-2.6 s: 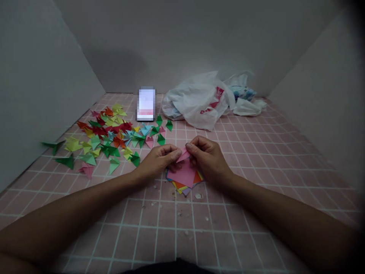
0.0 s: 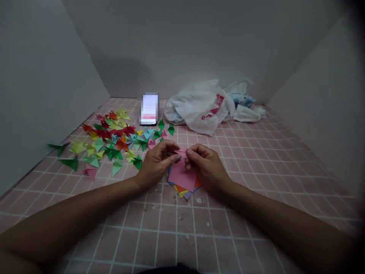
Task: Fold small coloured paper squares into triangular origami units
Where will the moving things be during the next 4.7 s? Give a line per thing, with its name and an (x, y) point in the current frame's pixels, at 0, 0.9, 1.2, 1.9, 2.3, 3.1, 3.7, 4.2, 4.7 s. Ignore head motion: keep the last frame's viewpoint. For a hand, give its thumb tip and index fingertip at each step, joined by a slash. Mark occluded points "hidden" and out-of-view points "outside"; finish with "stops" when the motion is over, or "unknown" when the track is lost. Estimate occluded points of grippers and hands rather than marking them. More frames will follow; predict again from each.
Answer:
left hand: (181, 157)/(177, 149) (180, 156)/(178, 157) (180, 158)/(180, 159) (180, 159)/(179, 160) (182, 159)/(177, 159) (177, 149)/(172, 143) (183, 153)/(178, 154) (181, 150)/(175, 155) (182, 150)/(176, 155)
right hand: (185, 151)/(188, 157) (184, 153)/(187, 160) (184, 154)/(186, 161) (182, 156)/(185, 163) (180, 156)/(185, 162) (183, 152)/(188, 158) (181, 155)/(185, 162) (187, 147)/(188, 157) (183, 152)/(187, 157)

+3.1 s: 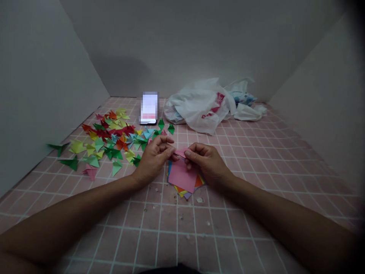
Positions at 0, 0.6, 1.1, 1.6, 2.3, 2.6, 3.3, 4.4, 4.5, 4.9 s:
left hand: (177, 149)/(172, 143) (183, 152)/(178, 153) (181, 149)/(175, 154) (182, 150)/(176, 154) (180, 150)/(175, 154) (182, 151)/(178, 156) (183, 152)/(178, 157) (182, 154)/(179, 157) stops

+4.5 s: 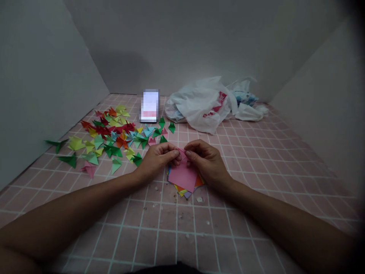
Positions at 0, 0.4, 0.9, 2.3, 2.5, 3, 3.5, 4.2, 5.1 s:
folded pink origami paper: (182, 153) (182, 155) (182, 155) (181, 141) (187, 147) (181, 174) (184, 189) (180, 186) (182, 196)
left hand: (182, 153)/(179, 156) (182, 154)/(180, 157) (181, 151)/(181, 158) (177, 132)/(176, 139) (183, 136)/(180, 143) (175, 167)/(169, 173) (186, 186)/(176, 191) (182, 182)/(177, 190) (185, 197)/(175, 201)
right hand: (185, 153)/(186, 152) (185, 154)/(186, 154) (187, 155)/(186, 156) (180, 149)/(183, 153) (185, 155)/(188, 159) (188, 171)/(193, 177) (186, 180)/(192, 189) (180, 187)/(189, 193) (183, 182)/(190, 196)

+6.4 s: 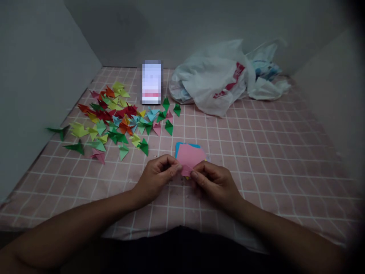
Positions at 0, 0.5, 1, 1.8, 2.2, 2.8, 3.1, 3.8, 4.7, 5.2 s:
folded pink origami paper: (186, 170) (186, 171) (186, 166) (187, 175) (188, 175) (186, 178) (186, 181) (187, 181) (188, 184) (186, 184)
left hand: (183, 166)/(178, 172) (187, 172)/(183, 175) (178, 157)/(181, 162) (186, 169)/(184, 174) (188, 173)/(186, 176) (186, 169)/(181, 175) (187, 172)/(180, 179) (188, 175)/(186, 177) (189, 178)/(186, 179) (187, 173)/(185, 181)

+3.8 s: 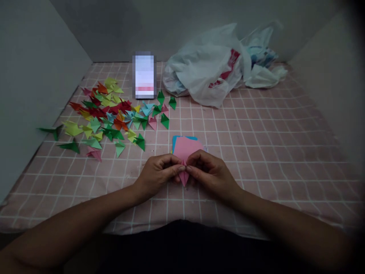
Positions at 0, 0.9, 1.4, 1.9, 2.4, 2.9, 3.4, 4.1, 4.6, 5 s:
folded pink origami paper: (184, 173) (185, 176) (184, 176) (184, 176) (186, 169) (187, 166) (187, 161) (188, 163) stops
left hand: (185, 168)/(183, 169) (187, 170)/(183, 172) (184, 166)/(182, 173) (182, 164)/(180, 171) (185, 169)/(181, 170) (183, 166)/(175, 175) (182, 162)/(173, 171) (185, 163)/(180, 175) (187, 171)/(178, 163) (187, 173)/(182, 169)
right hand: (184, 168)/(189, 168) (185, 169)/(188, 173) (184, 170)/(188, 171) (181, 173)/(189, 182) (187, 167)/(193, 173) (191, 160)/(192, 164) (188, 164)/(191, 168) (183, 175)/(185, 174) (186, 174)/(191, 176) (185, 172)/(191, 176)

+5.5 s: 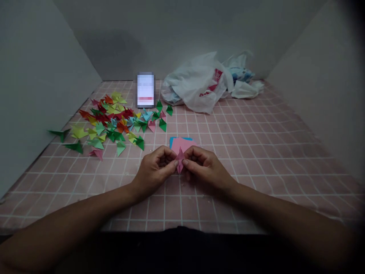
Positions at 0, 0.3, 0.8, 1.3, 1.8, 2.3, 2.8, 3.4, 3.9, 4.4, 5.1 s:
right hand: (180, 162)/(185, 163) (182, 165)/(184, 163) (184, 164)/(180, 164) (178, 163)/(186, 169) (179, 161)/(186, 164) (180, 163)/(185, 166) (179, 164)/(182, 168) (178, 164)/(182, 168) (179, 163)/(180, 168) (182, 164)/(184, 168) (185, 165)/(188, 173)

